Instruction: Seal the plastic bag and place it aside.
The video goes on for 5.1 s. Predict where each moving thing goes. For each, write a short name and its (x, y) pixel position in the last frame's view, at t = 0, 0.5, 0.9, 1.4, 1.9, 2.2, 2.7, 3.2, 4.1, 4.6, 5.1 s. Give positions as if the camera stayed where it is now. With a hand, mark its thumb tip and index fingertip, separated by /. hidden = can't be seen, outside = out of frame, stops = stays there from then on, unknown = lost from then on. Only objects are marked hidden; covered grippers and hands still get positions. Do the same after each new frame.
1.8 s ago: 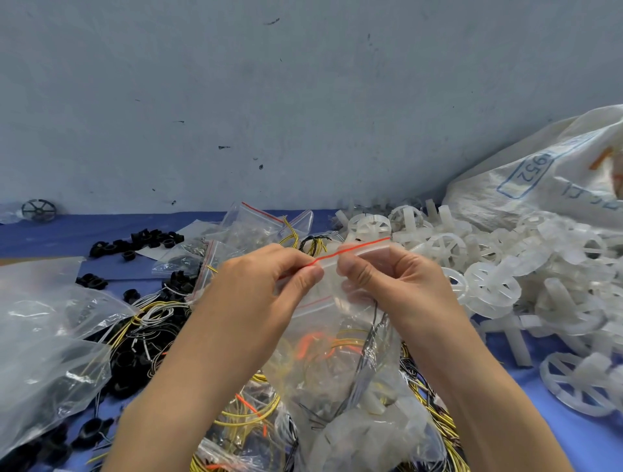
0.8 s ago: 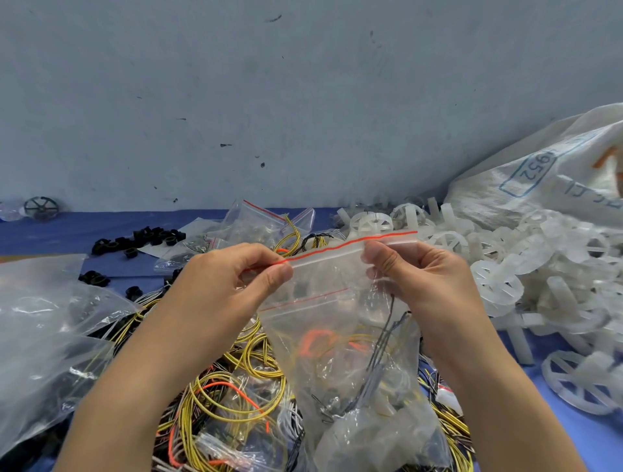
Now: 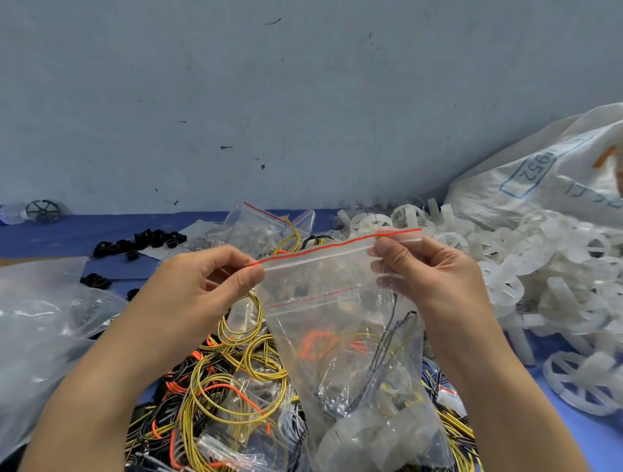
filled clear zip bag with red seal: (352, 358) (365, 356) (353, 355) (357, 356) (365, 355) (368, 350) (366, 350) (469, 344) outside outside hidden
left hand: (261, 271)/(264, 279) (332, 242)/(334, 251) (337, 241)/(336, 251) (334, 239)/(332, 259) (316, 233)/(313, 254) (303, 231)/(303, 250) (286, 230)/(288, 243) (334, 218)/(318, 228) outside outside (322, 262)/(336, 261)
right hand: (381, 243)/(374, 240) (384, 263)/(368, 238) (333, 239)/(339, 256) (342, 250)/(345, 258) (391, 253)/(387, 259) (420, 259)/(418, 260) (454, 263)/(449, 263) outside/(609, 240) outside outside (330, 263)/(329, 252)

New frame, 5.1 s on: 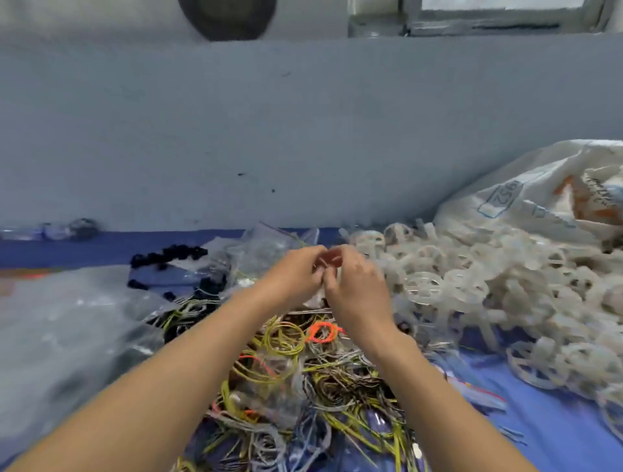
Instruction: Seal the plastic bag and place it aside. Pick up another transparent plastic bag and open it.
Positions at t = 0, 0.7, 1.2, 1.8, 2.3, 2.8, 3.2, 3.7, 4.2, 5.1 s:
second clear zip bag with red seal: hidden (68, 346) (58, 340) (237, 356) (339, 400) (433, 392) (453, 415) (442, 408) (451, 412) (452, 409)
left hand: (324, 266)/(335, 265) (105, 321)/(110, 311) (99, 327)/(97, 336) (194, 260)/(226, 274) (329, 288)/(333, 283) (382, 332)/(380, 304) (389, 397)/(380, 359) (327, 382)/(336, 378) (329, 414)/(347, 417) (362, 409)/(383, 375)
right hand: (330, 265)/(329, 258) (205, 339)/(207, 332) (162, 319)/(176, 309) (275, 271)/(242, 285) (402, 282)/(373, 290) (528, 368)/(510, 354) (402, 363)/(396, 326) (436, 365)/(446, 342) (388, 373)/(375, 360) (387, 377)/(372, 367)

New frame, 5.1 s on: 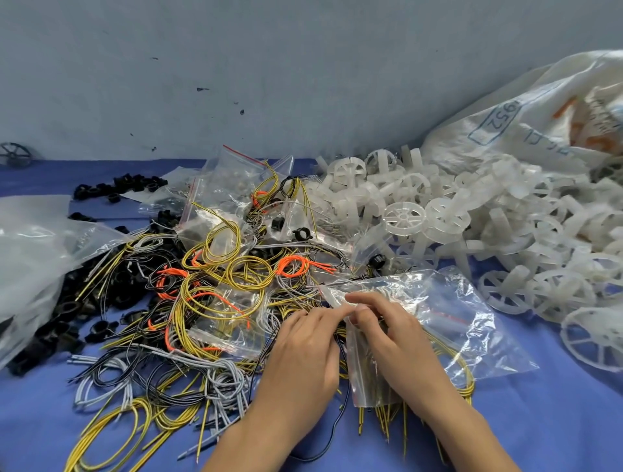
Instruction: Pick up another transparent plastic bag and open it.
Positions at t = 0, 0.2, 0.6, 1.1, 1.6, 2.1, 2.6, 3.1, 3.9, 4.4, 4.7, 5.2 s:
second clear zip bag with red seal: (423, 336) (427, 334) (429, 332) (425, 333) (422, 333) (421, 333) (414, 309) (432, 365) (430, 341) (433, 343) (432, 342) (439, 344)
left hand: (330, 338)/(354, 305) (341, 326)/(348, 302) (349, 325)/(346, 327) (350, 331)/(349, 318) (350, 336)/(355, 309) (349, 325)/(351, 316) (345, 321)/(346, 314) (363, 324)/(358, 300) (255, 258)/(260, 251) (282, 258)/(276, 259) (282, 263)/(282, 261) (286, 263)/(297, 248)
right hand: (359, 307)/(343, 297) (346, 314)/(342, 298) (360, 313)/(348, 308) (355, 318)/(348, 299) (343, 324)/(338, 307) (354, 323)/(345, 299) (369, 318)/(362, 302) (355, 308)/(348, 296) (366, 302)/(365, 291) (369, 296)/(365, 289) (371, 295)/(367, 288) (372, 291)/(372, 283)

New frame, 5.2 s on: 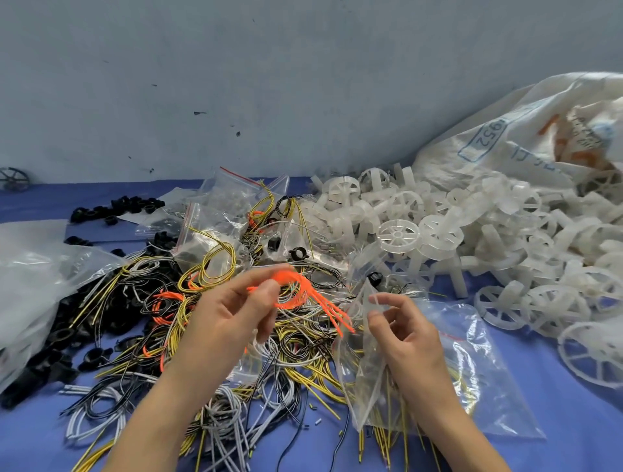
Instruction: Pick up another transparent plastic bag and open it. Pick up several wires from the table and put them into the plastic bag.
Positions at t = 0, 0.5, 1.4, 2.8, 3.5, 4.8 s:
second clear zip bag with red seal: (436, 365) (422, 348) (415, 347) (422, 343) (420, 341) (410, 340)
orange wire coil: (295, 292) (346, 372) (368, 352) (377, 353) (375, 359) hidden
gray wire coil: (319, 273) (319, 273) (319, 273) (314, 273) (326, 289) hidden
left hand: (281, 287)/(292, 272) (341, 338)/(356, 343) (267, 302)/(293, 295) (282, 292)/(291, 280) (289, 308)/(302, 290) (346, 337)/(365, 333)
right hand: (368, 312)/(368, 304) (344, 319)/(337, 315) (368, 289)/(361, 275) (382, 288)/(374, 276) (374, 292)/(364, 280) (338, 310)/(330, 287)

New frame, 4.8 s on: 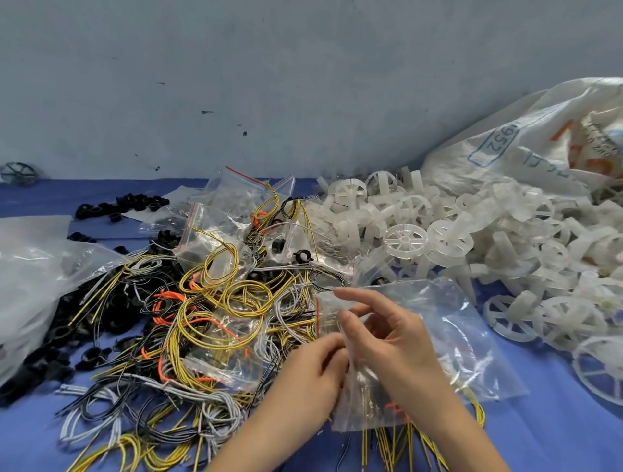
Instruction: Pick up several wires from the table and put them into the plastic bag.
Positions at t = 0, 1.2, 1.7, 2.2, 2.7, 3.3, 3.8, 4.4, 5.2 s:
second clear zip bag with red seal: (419, 350) (421, 369) (423, 367) (426, 368) (422, 368) (424, 367) (422, 359) (416, 362) (429, 357)
orange wire coil: hidden (440, 407) (440, 407) (440, 407) (440, 407) (440, 407) (460, 386) (446, 394) (457, 398)
yellow wire coil: (247, 297) (250, 287) (257, 298) (276, 374) (299, 361) (347, 360) (373, 364) (409, 370) (419, 367)
left hand: (350, 345)/(370, 341) (260, 303)/(256, 299) (247, 281)/(258, 279) (290, 349)/(295, 343) (301, 339)/(308, 334) (328, 339)/(353, 328) (381, 350)/(402, 339) (310, 315)/(339, 313) (271, 324)/(281, 301)
right hand: (343, 317)/(335, 292) (350, 317)/(340, 305) (352, 317)/(340, 306) (351, 316)/(344, 301) (343, 322)/(336, 310) (336, 327)/(327, 313) (336, 327)/(320, 314) (326, 329)/(315, 317) (372, 307)/(364, 298)

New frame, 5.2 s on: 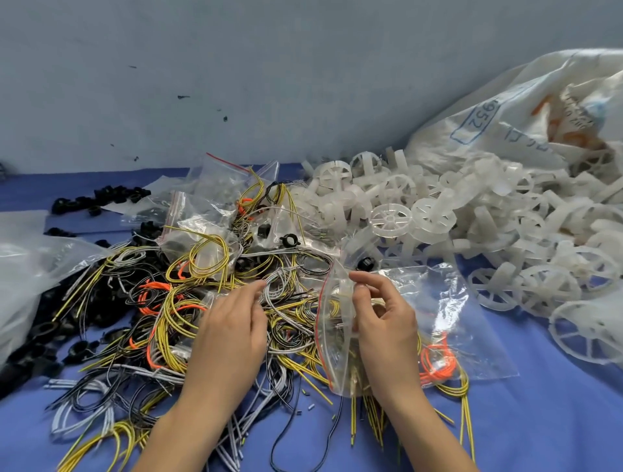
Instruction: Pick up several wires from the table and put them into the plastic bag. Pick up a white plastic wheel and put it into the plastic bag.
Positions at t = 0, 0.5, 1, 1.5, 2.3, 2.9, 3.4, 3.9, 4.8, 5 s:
yellow wire coil: (401, 341) (401, 341) (401, 341) (401, 341) (401, 341) (403, 339) (397, 336) (401, 339) (422, 345) (419, 344)
small black plastic ring: (289, 240) (289, 240) (289, 246) (289, 252) (307, 295) (318, 307) (303, 300) (311, 307) (420, 306) (429, 315)
left hand: (259, 307)/(268, 284) (266, 313)/(272, 296) (284, 251)/(305, 219) (297, 254)/(291, 241) (306, 296)/(308, 283) (316, 302)/(326, 297) (301, 295)/(338, 294) (319, 307)/(327, 294) (363, 320)/(389, 308) (309, 287)/(326, 274)
right hand: (358, 285)/(350, 276) (337, 299)/(327, 293) (314, 315)/(314, 307) (320, 317)/(317, 312) (335, 310)/(332, 304) (335, 307)/(333, 298) (310, 326)/(327, 286) (337, 311)/(339, 287) (347, 313)/(345, 290) (338, 311)/(333, 294)

